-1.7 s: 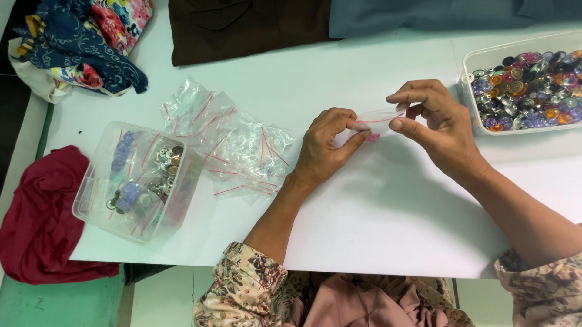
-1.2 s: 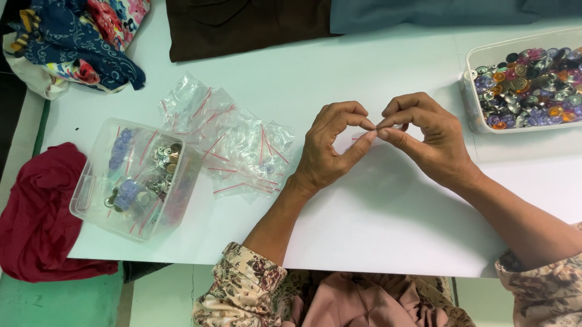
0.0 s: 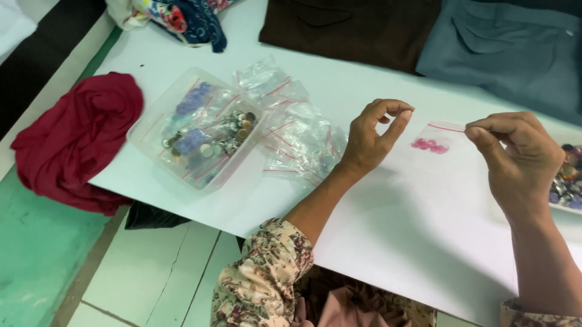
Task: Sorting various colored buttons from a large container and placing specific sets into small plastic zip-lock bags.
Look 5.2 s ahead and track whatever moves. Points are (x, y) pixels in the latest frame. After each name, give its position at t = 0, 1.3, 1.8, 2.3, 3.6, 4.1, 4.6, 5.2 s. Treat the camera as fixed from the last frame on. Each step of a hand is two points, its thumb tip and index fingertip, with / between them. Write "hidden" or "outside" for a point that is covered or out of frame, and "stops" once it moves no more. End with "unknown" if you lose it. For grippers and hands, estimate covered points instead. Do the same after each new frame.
small zip-lock bag of pink buttons: (435, 141) (181, 109) stops
left hand: (407, 115)/(410, 113) (286, 61)/(302, 53) (333, 73)/(339, 65) (541, 148)/(552, 139) (532, 196)/(557, 163) (548, 189)/(557, 155) (559, 171)/outside (557, 163)/outside
right hand: (470, 126)/(477, 132) (255, 127)/(247, 124) (451, 129)/(447, 119) outside outside outside/(577, 164) outside/(580, 172) outside

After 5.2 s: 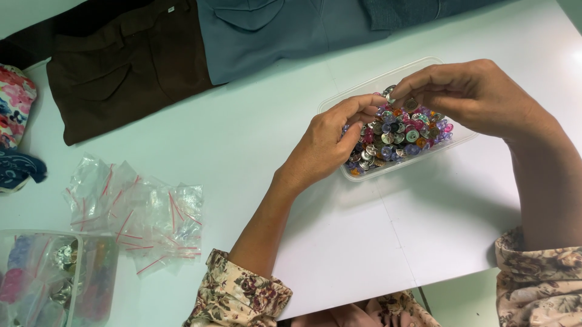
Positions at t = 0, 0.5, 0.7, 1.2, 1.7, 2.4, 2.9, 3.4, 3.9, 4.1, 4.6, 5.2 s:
translucent orange button: hidden hidden hidden hidden (389, 116) (388, 111) (380, 110) (307, 137) (272, 149) stops
translucent orange button: hidden hidden hidden hidden hidden hidden (375, 145) hidden hidden hidden hidden (263, 152)
left hand: (356, 126)/(385, 102) (364, 140)/(390, 140) (365, 151)/(389, 150) (372, 148)/(386, 140) (379, 158)/(380, 149) (371, 155)/(379, 151) (372, 147)/(372, 144) (262, 140)/(262, 145) (258, 142)/(260, 143) (255, 143)/(260, 143) (246, 140)/(254, 146) (352, 126)/(349, 127)
right hand: (420, 101)/(395, 95) (431, 99)/(404, 98) (422, 101)/(403, 107) (405, 119)/(388, 113) (394, 120)/(387, 115) (392, 119)/(386, 108) (384, 118)/(380, 107) (310, 143)/(304, 134) (280, 153)/(275, 145) (278, 154)/(273, 145) (275, 152)/(268, 142) (368, 112)/(373, 110)

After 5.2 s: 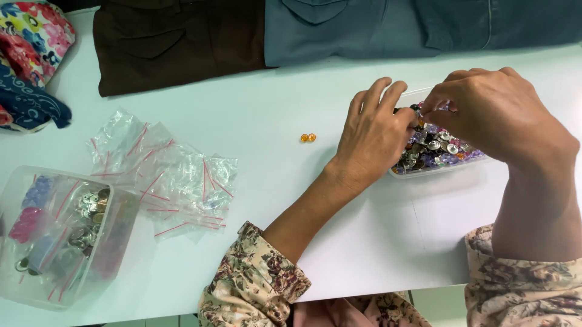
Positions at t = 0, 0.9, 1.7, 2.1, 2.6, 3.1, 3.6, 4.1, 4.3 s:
translucent orange button: hidden hidden (375, 127) (318, 158) (311, 162) stops
left hand: (406, 126)/(404, 126) (399, 146)/(402, 146) (327, 149)/(323, 151) (301, 158)/(296, 153) (304, 158)/(298, 149) (302, 142)/(303, 151) (435, 140)/(432, 141) (452, 152)/(446, 143) (445, 147)/(440, 140)
right hand: (428, 114)/(429, 115) (450, 120)/(448, 130) (383, 130)/(380, 125) (324, 162)/(321, 156) (319, 166)/(315, 161) (348, 149)/(344, 132) (491, 111)/(474, 124) (470, 120)/(467, 120) (474, 118)/(468, 120)

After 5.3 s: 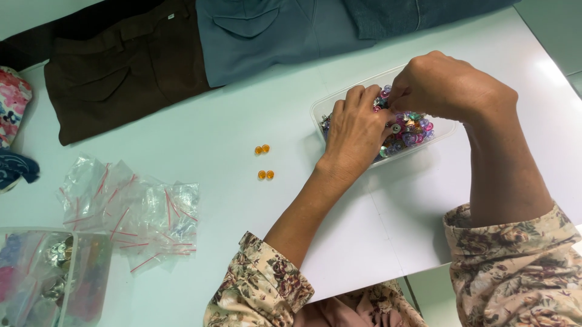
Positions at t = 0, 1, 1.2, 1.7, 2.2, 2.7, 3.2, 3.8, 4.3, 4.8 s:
translucent orange button: hidden hidden hidden (298, 172) (280, 194) (273, 202) stops
translucent orange button: hidden hidden (366, 121) (314, 162) (267, 198) (267, 204) stops
left hand: (389, 130)/(389, 121) (370, 124)/(368, 125) (362, 122)/(361, 115) (263, 189)/(258, 188) (259, 207)/(258, 201) (260, 212)/(259, 202) (280, 180)/(273, 184) (383, 131)/(378, 135) (369, 132)/(373, 138) (371, 134)/(378, 147)
right hand: (400, 109)/(397, 112) (400, 102)/(404, 117) (399, 101)/(388, 107) (300, 180)/(296, 171) (281, 198)/(279, 191) (276, 205)/(274, 198) (335, 156)/(327, 149) (399, 134)/(417, 128) (404, 123)/(419, 124) (412, 119)/(424, 125)

